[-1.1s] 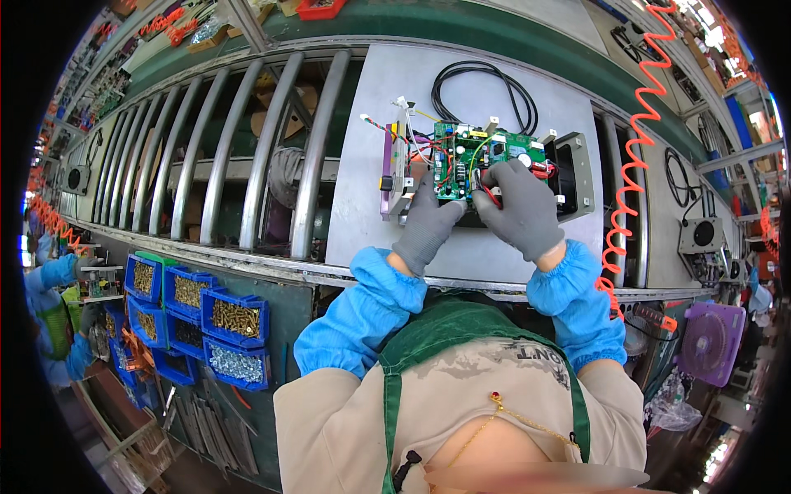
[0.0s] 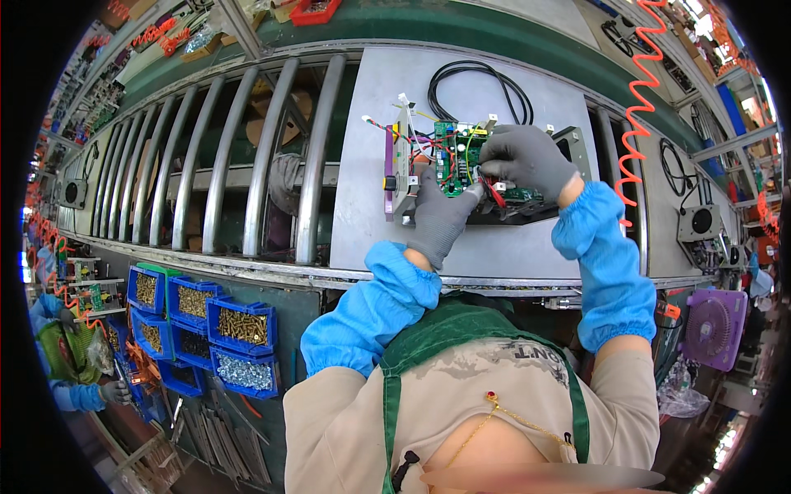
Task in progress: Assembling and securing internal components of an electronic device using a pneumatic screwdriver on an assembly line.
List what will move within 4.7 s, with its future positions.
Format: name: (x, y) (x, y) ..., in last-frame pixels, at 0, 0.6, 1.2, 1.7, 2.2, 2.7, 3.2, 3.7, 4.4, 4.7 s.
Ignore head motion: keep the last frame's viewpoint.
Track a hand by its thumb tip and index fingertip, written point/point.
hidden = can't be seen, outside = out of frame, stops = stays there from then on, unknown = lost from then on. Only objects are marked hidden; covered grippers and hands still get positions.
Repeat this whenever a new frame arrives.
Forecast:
teal stick-shaped hand tool: (293, 374) (293, 374) (293, 374) (315, 323) (507, 236) (540, 161) (495, 129) (356, 260) (289, 330) (282, 343)
left hand: (478, 188)/(444, 168) (467, 190)/(445, 174) (326, 328)/(314, 317) (320, 333)/(309, 324) (501, 262)/(490, 236) (470, 201)/(472, 202) (476, 196)/(477, 194) (470, 219)/(464, 207) (303, 346)/(289, 342) (356, 296)/(348, 284)
right hand: (489, 166)/(490, 156) (479, 171)/(480, 162) (520, 166)/(511, 152) (483, 261)/(472, 247) (519, 228)/(503, 210) (644, 129)/(585, 156) (531, 59)/(513, 120) (635, 99)/(584, 156) (551, 281)/(557, 270) (578, 283)/(580, 274)

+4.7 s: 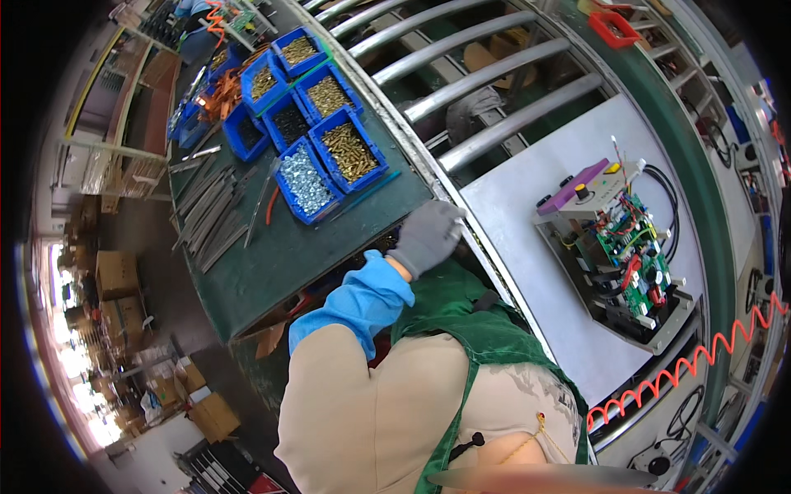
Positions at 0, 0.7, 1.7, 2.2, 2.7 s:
silver pneumatic screwdriver with orange coiled hose: hidden (577, 383) (535, 303) (540, 303) (546, 315)
left hand: (456, 229)/(460, 216) (552, 372)/(567, 355) (356, 144)/(347, 126) (357, 152)/(350, 139) (350, 127)/(342, 124)
right hand: (561, 400)/(569, 396) (592, 413)/(603, 404) (531, 321)/(546, 317) (529, 323)/(543, 317) (542, 336)/(541, 319)

